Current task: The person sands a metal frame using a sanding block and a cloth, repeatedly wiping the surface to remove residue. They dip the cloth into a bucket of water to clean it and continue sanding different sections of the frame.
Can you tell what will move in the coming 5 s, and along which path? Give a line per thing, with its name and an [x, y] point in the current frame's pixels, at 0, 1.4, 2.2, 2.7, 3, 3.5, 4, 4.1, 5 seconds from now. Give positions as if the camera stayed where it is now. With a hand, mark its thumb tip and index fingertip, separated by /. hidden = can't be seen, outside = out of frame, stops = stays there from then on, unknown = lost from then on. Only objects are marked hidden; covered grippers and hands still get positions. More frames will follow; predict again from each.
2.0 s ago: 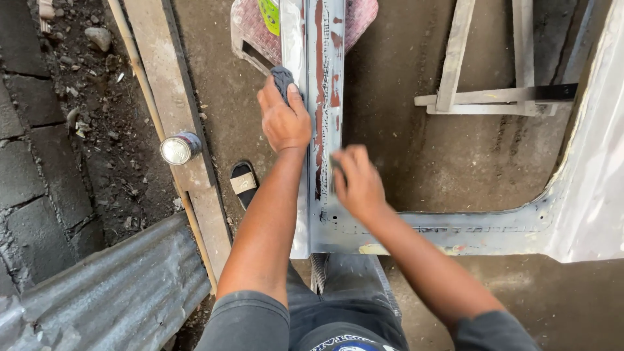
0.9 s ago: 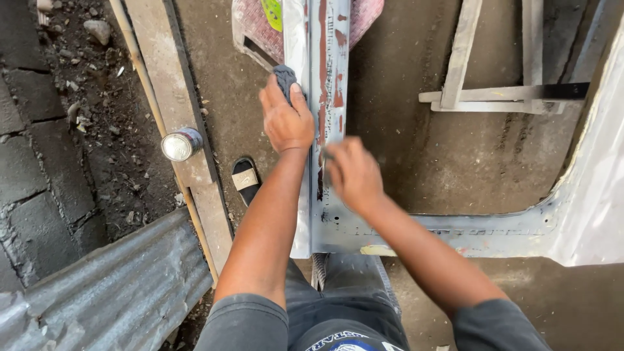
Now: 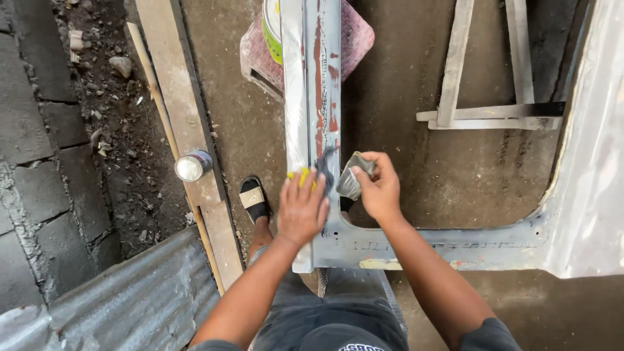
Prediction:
gray and yellow cloth: [317, 173] [325, 173] [364, 255] outside outside outside outside stops
sanding block: [355, 175] [366, 205] outside outside outside outside outside outside outside
left hand: [323, 195]/[317, 171] [334, 217]/[331, 196] [390, 347]/[405, 332] outside outside outside outside outside outside
right hand: [354, 169]/[361, 159] [366, 195]/[370, 181] outside/[423, 349] outside outside outside outside outside outside

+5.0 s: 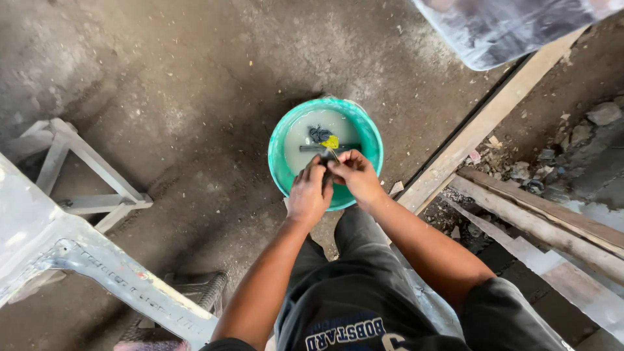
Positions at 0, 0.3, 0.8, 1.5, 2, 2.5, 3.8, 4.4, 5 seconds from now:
gray and yellow cloth: [324, 137] [322, 132] [327, 138] [333, 142] [337, 146] [342, 151] [330, 150] [284, 183] outside
sanding block: [330, 164] [305, 153] [299, 160] [314, 150] [302, 158] [299, 145] [310, 150] [268, 189] outside
left hand: [331, 183]/[323, 168] [305, 162]/[301, 162] [302, 165]/[299, 167] [323, 155]/[322, 154] [304, 165]/[300, 166] [302, 149]/[299, 148] [316, 164]/[312, 153] [286, 196]/[275, 189] outside
right hand: [333, 164]/[339, 162] [318, 144]/[315, 128] [330, 145]/[335, 135] [329, 127]/[334, 128] [339, 155]/[334, 149] [381, 155]/[370, 150] [340, 128]/[333, 125] [279, 165]/[272, 159] outside

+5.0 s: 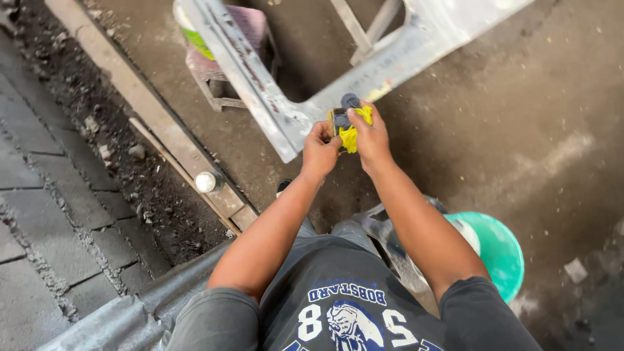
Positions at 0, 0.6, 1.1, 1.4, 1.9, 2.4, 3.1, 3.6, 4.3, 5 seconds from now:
gray and yellow cloth: [352, 122] [235, 60] [251, 69] [228, 56] [243, 62] [235, 49] [224, 31] [216, 25] [229, 33] [223, 18]
sanding block: [336, 123] [243, 113] [246, 92] [259, 71] [289, 75] [300, 76] [270, 41] outside hidden hidden
left hand: [341, 138]/[339, 127] [236, 109]/[230, 105] [238, 80]/[230, 79] [249, 62]/[239, 56] [265, 73]/[254, 52] outside [238, 39]/[228, 24] [228, 36]/[216, 24] [235, 40]/[230, 30] [222, 36]/[195, 9]
right hand: [351, 111]/[353, 101] [229, 70]/[229, 46] [265, 75]/[261, 64] [250, 57]/[250, 60] [272, 50]/[271, 53] [281, 48]/[280, 50] [254, 31]/[256, 28] [263, 20]/[262, 15] [240, 42]/[238, 36] [236, 35]/[237, 26]

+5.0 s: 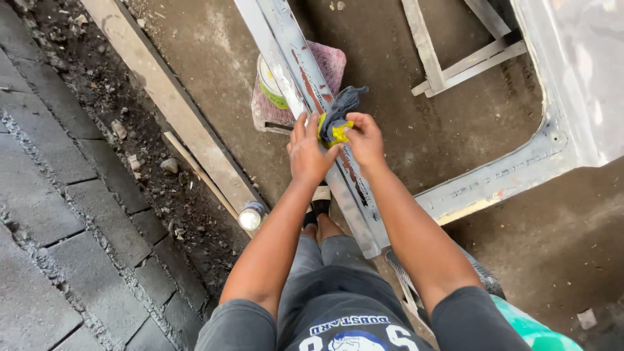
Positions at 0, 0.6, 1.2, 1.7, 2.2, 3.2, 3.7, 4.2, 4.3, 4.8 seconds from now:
gray and yellow cloth: [338, 117] [326, 109] [266, 0] outside outside outside outside outside outside outside
left hand: [340, 147]/[313, 113] [314, 139]/[310, 121] [229, 45]/[227, 31] outside outside outside outside outside outside outside
right hand: [346, 130]/[348, 119] [326, 124]/[324, 107] [269, 16]/outside outside outside outside outside outside outside outside

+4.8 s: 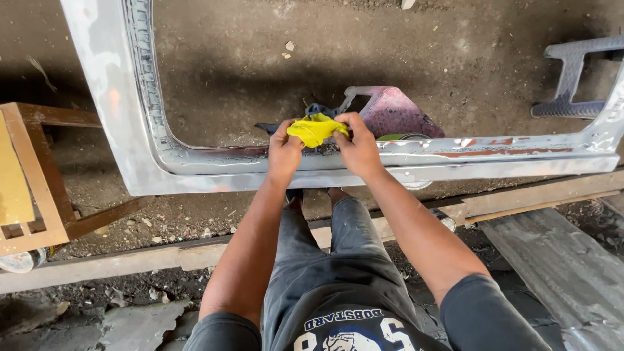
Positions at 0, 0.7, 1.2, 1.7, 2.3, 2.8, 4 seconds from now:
gray and yellow cloth: [315, 128] [296, 101] [295, 74] [276, 82] [284, 76] [285, 78] [340, 57]
sanding block: [310, 103] [310, 103] [310, 103] [310, 103] [310, 103] [307, 108] [352, 92]
left hand: [300, 133]/[306, 123] [286, 108]/[287, 107] [290, 93]/[288, 93] [282, 99]/[280, 101] [284, 92]/[285, 95] [287, 93]/[287, 97] [343, 81]/[338, 66]
right hand: [336, 133]/[339, 120] [318, 117]/[314, 106] [313, 111]/[311, 104] [310, 114]/[309, 105] [310, 122]/[309, 114] [306, 120]/[307, 113] [349, 93]/[351, 88]

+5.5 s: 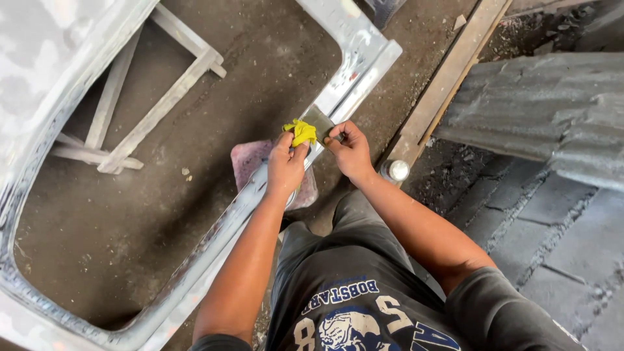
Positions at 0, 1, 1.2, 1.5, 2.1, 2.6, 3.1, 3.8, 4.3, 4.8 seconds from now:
gray and yellow cloth: [300, 133] outside outside outside outside outside outside outside outside outside
sanding block: [317, 123] outside outside outside outside outside outside outside outside outside
left hand: [306, 142]/[303, 134] outside outside outside outside outside outside outside outside outside
right hand: [326, 140]/[333, 138] outside outside outside outside outside outside outside outside outside

